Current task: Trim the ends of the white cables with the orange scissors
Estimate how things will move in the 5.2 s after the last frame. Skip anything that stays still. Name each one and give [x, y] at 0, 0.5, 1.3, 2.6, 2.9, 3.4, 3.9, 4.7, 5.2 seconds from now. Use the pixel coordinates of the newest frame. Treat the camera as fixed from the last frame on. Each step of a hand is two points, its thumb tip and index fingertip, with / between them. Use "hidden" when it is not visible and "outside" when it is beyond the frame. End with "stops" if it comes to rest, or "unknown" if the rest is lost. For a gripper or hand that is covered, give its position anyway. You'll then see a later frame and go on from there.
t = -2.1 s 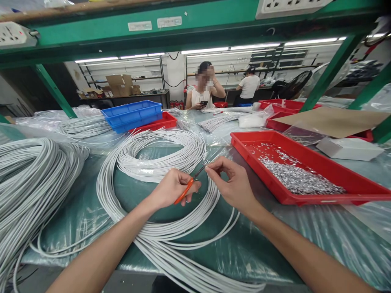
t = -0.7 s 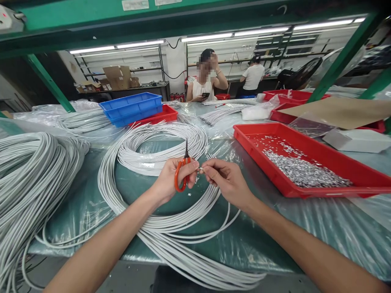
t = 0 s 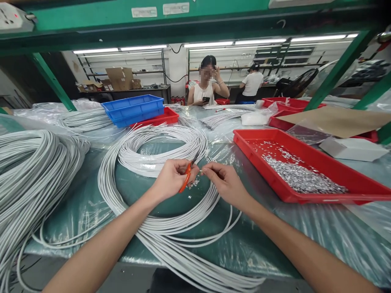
orange-handled scissors: [187, 174] [192, 185] [190, 184] [189, 172] [189, 172] [188, 173] [194, 178] [193, 180] [191, 180]
left hand: [203, 174]/[197, 178] [195, 193]/[195, 197] [193, 192]/[190, 194] [202, 172]/[199, 173] [204, 174]/[200, 173] [202, 172]/[195, 174] [202, 182]/[188, 185] [205, 183]/[192, 190] [201, 183]/[189, 189]
right hand: [203, 168]/[202, 178] [201, 185]/[204, 195] [200, 181]/[200, 192] [207, 163]/[209, 177] [205, 167]/[207, 181] [208, 162]/[211, 175] [211, 161]/[215, 175] [209, 164]/[208, 177] [207, 166]/[206, 174]

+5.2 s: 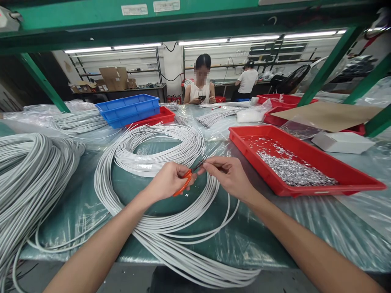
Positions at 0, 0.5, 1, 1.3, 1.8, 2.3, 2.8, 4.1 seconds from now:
orange-handled scissors: [188, 178] [188, 177] [191, 179] [188, 179] [186, 176] [186, 179] [189, 179] [182, 167]
left hand: [197, 180]/[186, 187] [196, 180]/[186, 187] [199, 184]/[187, 190] [196, 181]/[184, 188] [192, 179]/[183, 187] [195, 181]/[180, 185] [194, 180]/[187, 188] [199, 167]/[193, 169]
right hand: [202, 164]/[201, 171] [204, 164]/[202, 172] [208, 170]/[210, 179] [204, 167]/[204, 176] [203, 162]/[201, 172] [202, 167]/[202, 176] [202, 166]/[202, 173] [200, 169]/[195, 173]

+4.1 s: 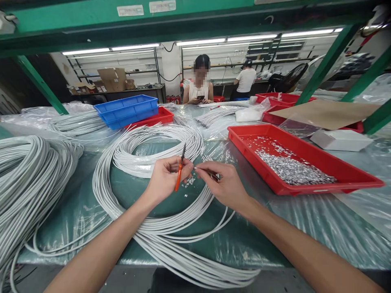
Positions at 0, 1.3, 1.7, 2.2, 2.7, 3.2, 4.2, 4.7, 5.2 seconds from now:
orange-handled scissors: [180, 168] [186, 179] [183, 180] [181, 177] [183, 179] [186, 186] [181, 175] [181, 178] [181, 173]
left hand: [197, 167]/[191, 170] [191, 187]/[190, 189] [190, 185]/[191, 187] [189, 182]/[190, 184] [190, 187]/[192, 189] [183, 194]/[185, 199] [192, 178]/[190, 179] [190, 182]/[190, 184] [195, 179]/[191, 175]
right hand: [198, 169]/[194, 173] [197, 180]/[199, 190] [196, 181]/[198, 189] [198, 178]/[195, 183] [197, 181]/[196, 187] [197, 188]/[195, 196] [198, 174]/[196, 178] [197, 176]/[195, 180] [199, 172]/[196, 177]

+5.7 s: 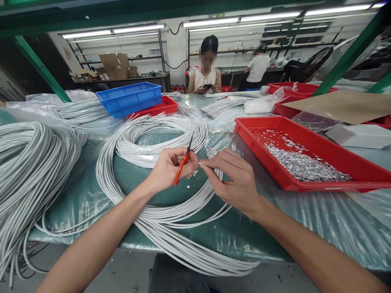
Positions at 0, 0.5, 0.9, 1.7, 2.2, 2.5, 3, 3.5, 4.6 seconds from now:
orange-handled scissors: [185, 160] [184, 160] [183, 161] [183, 165] [192, 168] [192, 169] [194, 171] [195, 174] [183, 159]
left hand: [204, 169]/[196, 167] [205, 167]/[195, 169] [204, 164]/[195, 169] [197, 163]/[192, 167] [204, 172]/[193, 178] [206, 172]/[195, 179] [209, 172]/[196, 182] [213, 174]/[199, 188] [203, 156]/[194, 171]
right hand: [205, 165]/[200, 167] [205, 164]/[200, 167] [205, 165]/[198, 168] [205, 156]/[203, 165] [210, 152]/[207, 159] [208, 154]/[207, 160] [209, 155]/[207, 157] [216, 153]/[212, 157] [206, 161]/[203, 165]

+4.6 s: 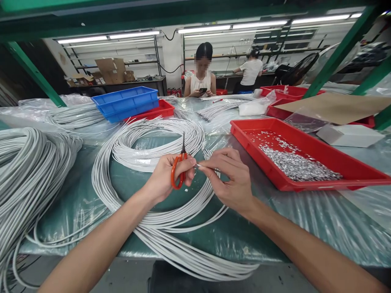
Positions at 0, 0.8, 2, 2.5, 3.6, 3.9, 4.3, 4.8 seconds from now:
orange-handled scissors: [180, 163] [179, 161] [180, 161] [187, 172] [190, 175] [190, 174] [188, 179] [181, 165]
left hand: [200, 159]/[192, 175] [197, 159]/[191, 167] [200, 160]/[193, 165] [200, 172]/[191, 178] [205, 178]/[194, 186] [204, 176]/[193, 185] [208, 177]/[198, 189] [201, 161]/[194, 168]
right hand: [203, 165]/[200, 169] [202, 159]/[200, 164] [200, 161]/[199, 172] [204, 154]/[203, 161] [206, 160]/[205, 168] [204, 159]/[204, 164] [209, 159]/[204, 164] [205, 160]/[203, 167]

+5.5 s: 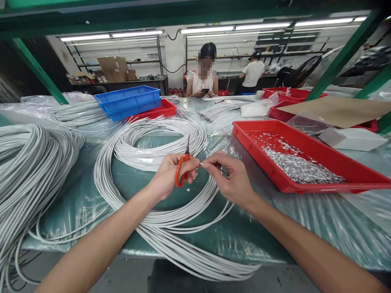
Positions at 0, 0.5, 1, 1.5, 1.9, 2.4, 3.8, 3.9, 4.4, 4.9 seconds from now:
orange-handled scissors: [184, 162] [186, 170] [191, 176] [192, 177] [191, 174] [188, 172] [183, 165] stops
single white cable: [215, 221] [219, 220] [221, 220] [219, 220] [219, 219] [219, 219] [223, 224] [235, 230] [221, 229] [231, 236]
left hand: [203, 161]/[195, 172] [205, 175]/[199, 179] [195, 181]/[196, 186] [191, 184]/[192, 188] [195, 182]/[197, 183] [196, 178]/[196, 178] [186, 164]/[178, 170] [186, 164]/[179, 170] [188, 166]/[180, 170] [189, 167]/[181, 172]
right hand: [205, 163]/[204, 170] [205, 169]/[206, 181] [202, 175]/[204, 184] [202, 175]/[203, 185] [204, 175]/[203, 181] [203, 174]/[203, 177] [239, 147]/[244, 149] [254, 158]/[258, 154] [264, 194]/[250, 188] [259, 210]/[272, 223]

